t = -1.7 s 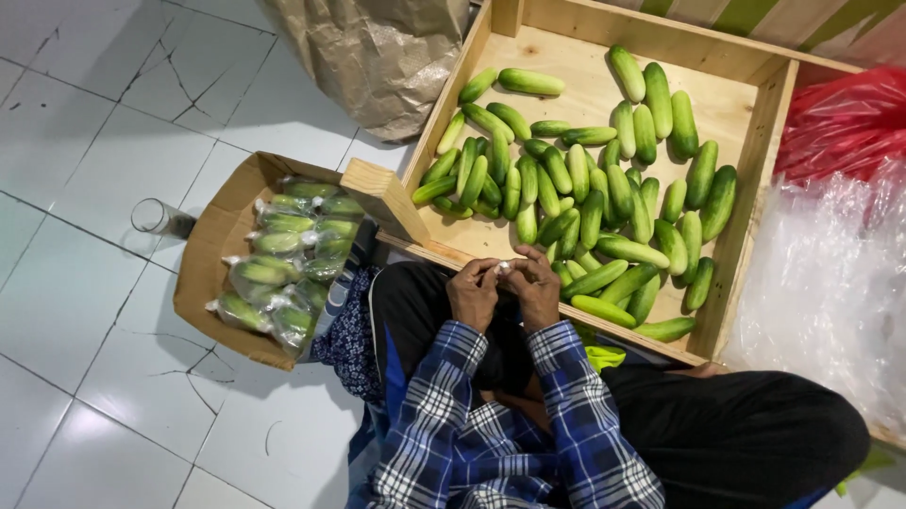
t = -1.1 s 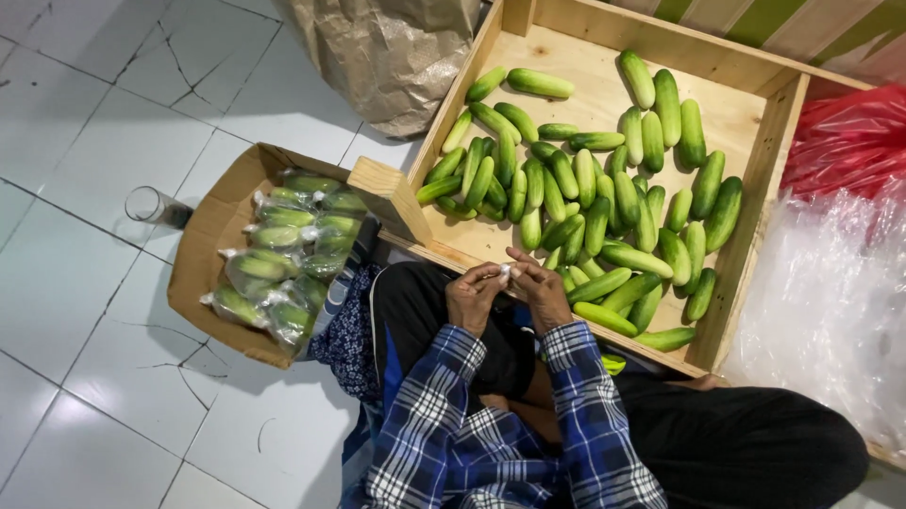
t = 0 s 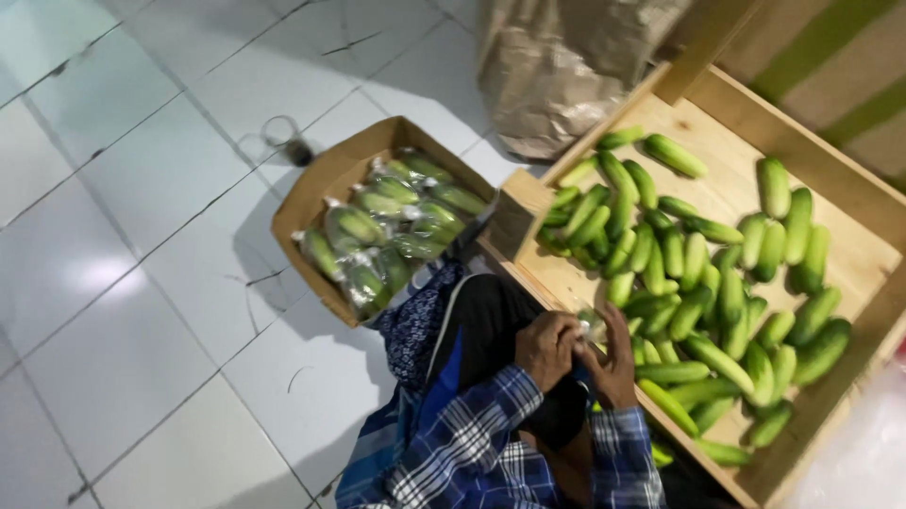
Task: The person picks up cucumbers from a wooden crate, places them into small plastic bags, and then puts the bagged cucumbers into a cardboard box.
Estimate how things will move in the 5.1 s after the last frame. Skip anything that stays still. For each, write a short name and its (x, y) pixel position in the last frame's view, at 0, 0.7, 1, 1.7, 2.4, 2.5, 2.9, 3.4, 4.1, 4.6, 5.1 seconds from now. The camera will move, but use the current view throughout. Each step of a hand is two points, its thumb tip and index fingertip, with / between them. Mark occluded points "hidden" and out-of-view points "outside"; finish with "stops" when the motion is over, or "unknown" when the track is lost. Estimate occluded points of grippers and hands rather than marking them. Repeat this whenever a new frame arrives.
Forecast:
cucumber in knotted clear bag: (590, 328) (411, 247) (384, 221) (381, 206) stops
long pale green cucumber: (719, 362) (719, 362) (719, 362) (719, 362) (719, 362) (719, 362) (719, 362) (719, 362) (717, 352) (727, 351) (660, 356)
left hand: (574, 325)/(579, 326) (369, 217)/(366, 222) (349, 201)/(340, 206) (394, 203)/(362, 186) (399, 230)/(392, 217) (424, 253)/(424, 244) (582, 309)/(589, 304) (674, 367)/(683, 360) (671, 362)/(671, 348) (687, 347)/(681, 341) (669, 341)/(659, 326)
right hand: (576, 345)/(601, 309) (431, 257)/(450, 245) (411, 233)/(418, 233) (410, 230)/(405, 216) (453, 263)/(433, 258) (473, 280)/(454, 272) (584, 325)/(576, 310) (709, 373)/(709, 359) (709, 361)/(739, 349) (718, 362)/(745, 362) (641, 413)/(661, 415)

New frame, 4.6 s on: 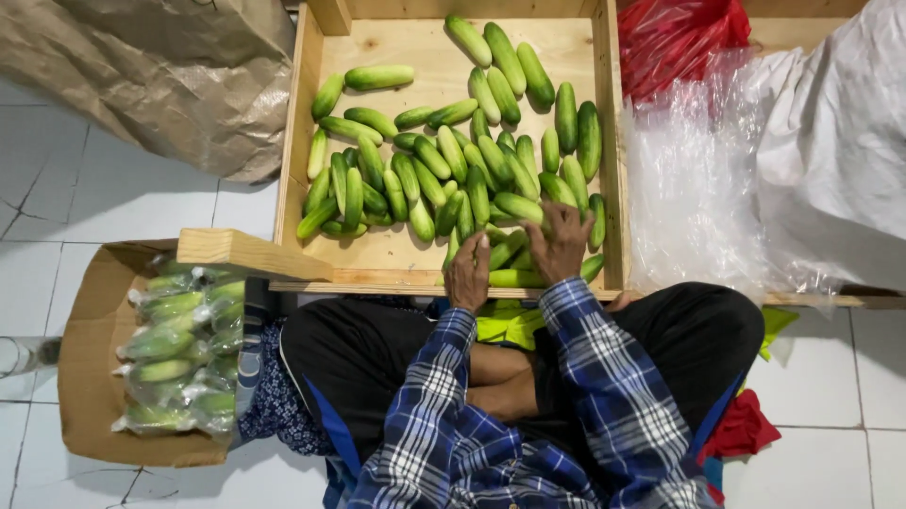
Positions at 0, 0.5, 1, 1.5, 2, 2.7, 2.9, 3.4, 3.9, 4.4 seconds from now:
long pale green cucumber: (522, 209) (476, 259) (455, 272) (453, 283) (482, 310) (497, 326) (481, 312) (485, 320) (498, 328) (505, 331)
neon yellow cloth: (508, 324) (508, 324) (490, 325) (522, 331) (498, 324) (524, 314) (511, 352) (515, 327) (519, 312) (530, 306)
left hand: (483, 237)/(485, 232) (468, 245)/(461, 235) (437, 255)/(446, 240) (439, 265)/(447, 250) (466, 288)/(479, 262) (493, 293)/(498, 276) (463, 290)/(475, 273) (464, 293)/(474, 271) (484, 295)/(495, 276) (496, 298)/(502, 282)
right hand: (523, 223)/(540, 206) (493, 316)/(507, 304) (503, 329)/(495, 321) (540, 324)/(541, 305) (509, 314)/(501, 300) (533, 283)/(523, 269) (482, 404)/(489, 367) (501, 371)/(507, 339) (533, 319)/(526, 297) (549, 289)/(540, 269)

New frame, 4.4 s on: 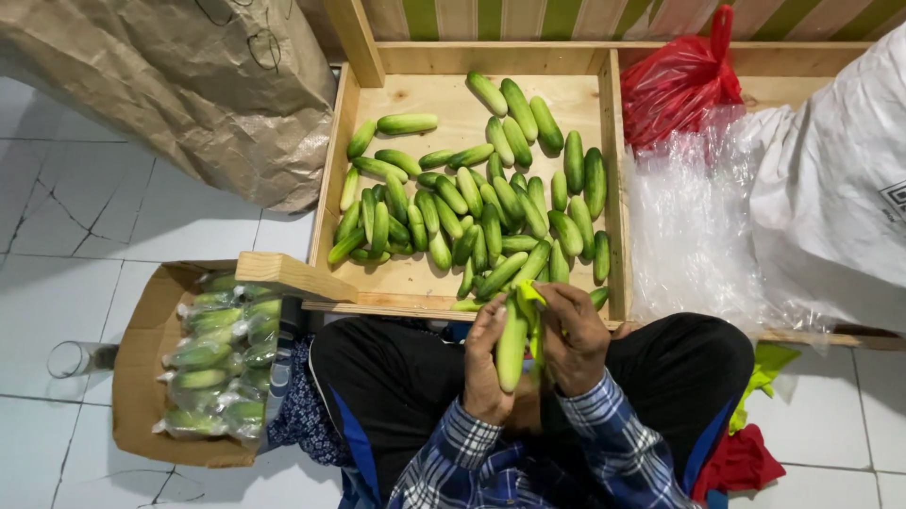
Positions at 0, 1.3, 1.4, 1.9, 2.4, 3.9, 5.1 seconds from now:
long pale green cucumber: (511, 342) (500, 334) (499, 333) (483, 335) (479, 329) (591, 279) (589, 227)
neon yellow cloth: (532, 317) (513, 355) (501, 383) (517, 310) (517, 326) (511, 334) (511, 334)
small clear plastic bag: hidden hidden hidden hidden hidden (669, 228) (631, 232)
left hand: (504, 312)/(509, 298) (488, 308)/(494, 297) (488, 310)/(499, 297) (466, 309)/(475, 298) (463, 302)/(478, 295) (590, 247)/(601, 263) (611, 209)/(592, 204)
right hand: (551, 305)/(542, 286) (505, 395)/(508, 361) (510, 395)/(497, 379) (533, 323)/(529, 310) (524, 340)/(524, 330) (660, 234)/(672, 228) (621, 215)/(632, 188)

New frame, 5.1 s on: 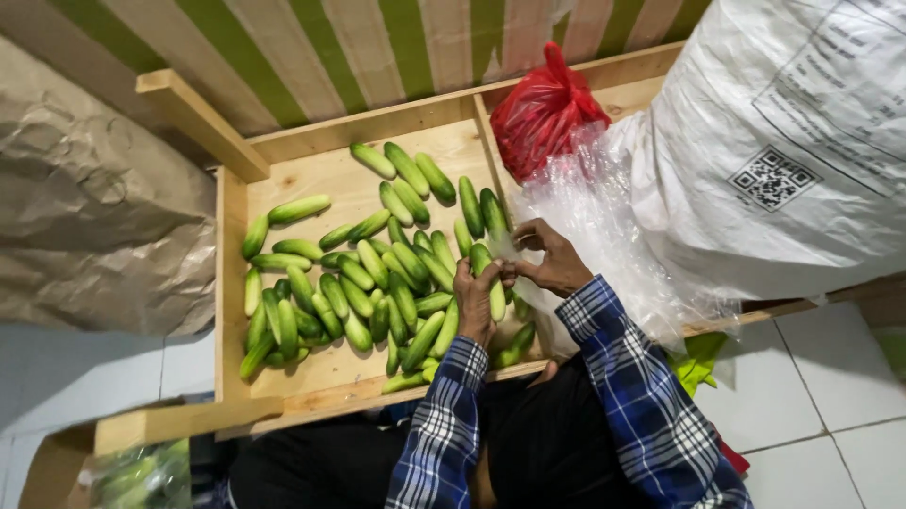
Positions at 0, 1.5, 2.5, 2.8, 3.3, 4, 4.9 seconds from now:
long pale green cucumber: (488, 280) (392, 378) (464, 358) (455, 372) (452, 381) (451, 398) (395, 393)
small clear plastic bag: (527, 276) (412, 342) (400, 383) (400, 392) (378, 373) (380, 380) (374, 388)
left hand: (501, 259)/(486, 255) (395, 366)/(389, 342) (394, 384)/(380, 377) (389, 403)/(387, 396) (401, 409)/(396, 409) (369, 414)/(356, 410) (365, 387)/(375, 379)
right hand: (511, 263)/(514, 234) (400, 413)/(402, 369) (423, 379)/(427, 353) (418, 379)/(420, 356) (406, 393)/(419, 372) (411, 400)/(415, 384) (389, 412)/(388, 377)

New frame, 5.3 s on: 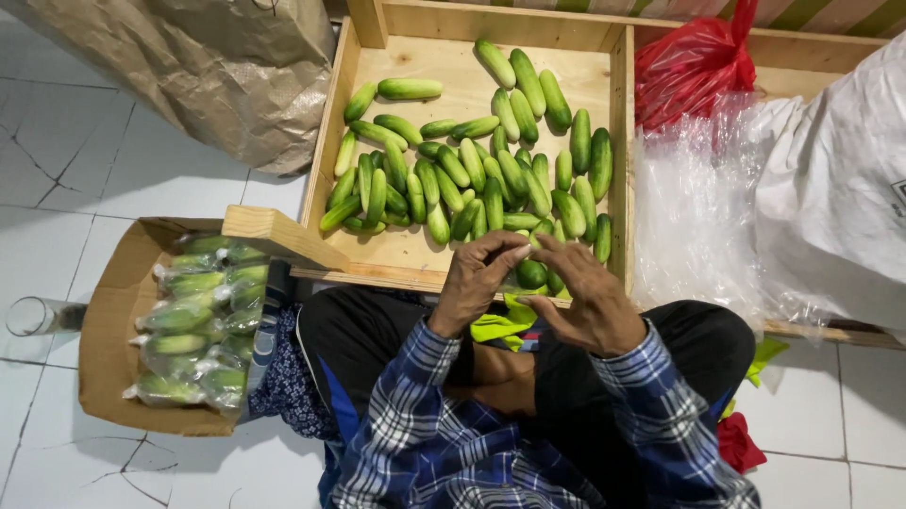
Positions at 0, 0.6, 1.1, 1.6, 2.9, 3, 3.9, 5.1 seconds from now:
long pale green cucumber: (531, 271) (507, 282) (520, 265) (499, 262) (459, 270) (461, 271) (454, 266) hidden
small clear plastic bag: (527, 263) (500, 283) (520, 263) (500, 259) (472, 288) (474, 290) (469, 276) (505, 291)
left hand: (527, 245)/(534, 242) (516, 249)/(523, 244) (517, 248)/(493, 246) (472, 234)/(488, 230) (465, 332)/(473, 323) (466, 340)/(473, 331) (452, 303)/(458, 298) (495, 310)/(501, 305)
right hand: (524, 298)/(526, 253) (551, 283)/(525, 273) (542, 269)/(536, 264) (532, 259)/(526, 259) (529, 329)/(510, 320) (520, 345)/(511, 330) (508, 301)/(505, 285) (515, 310)/(514, 297)

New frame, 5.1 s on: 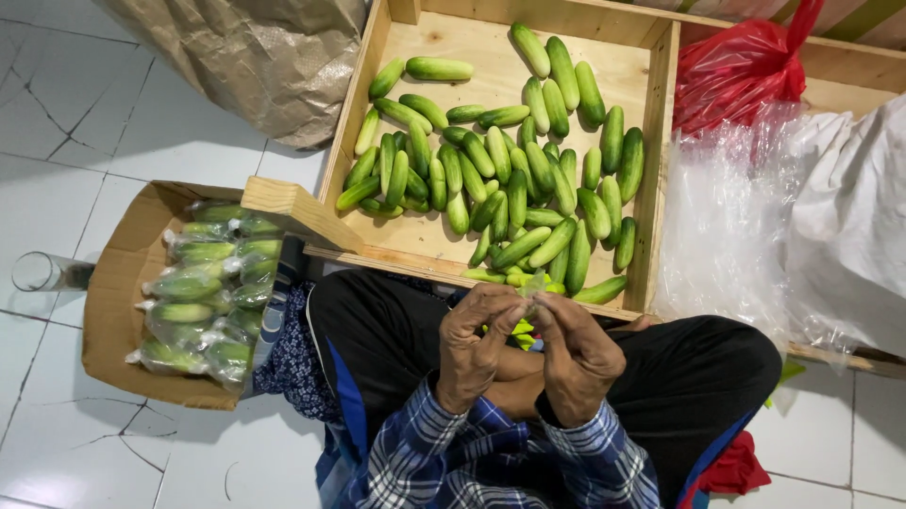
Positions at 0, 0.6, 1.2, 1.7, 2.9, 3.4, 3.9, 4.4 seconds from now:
small clear plastic bag: (532, 291) (526, 312) (528, 325) (519, 339) (535, 336) (522, 345) (524, 362) (513, 349)
left hand: (520, 310)/(527, 305) (517, 331)/(516, 320) (519, 326)/(521, 312) (518, 339)/(506, 329) (525, 337)/(529, 326) (520, 333)/(526, 325) (532, 339)/(538, 329) (537, 328)/(542, 315)
right hand: (541, 312)/(541, 298) (538, 328)/(537, 322) (535, 332)/(535, 325) (529, 347)/(527, 339) (546, 330)/(538, 315) (551, 327)/(543, 307) (547, 336)/(545, 323) (552, 330)/(553, 317)

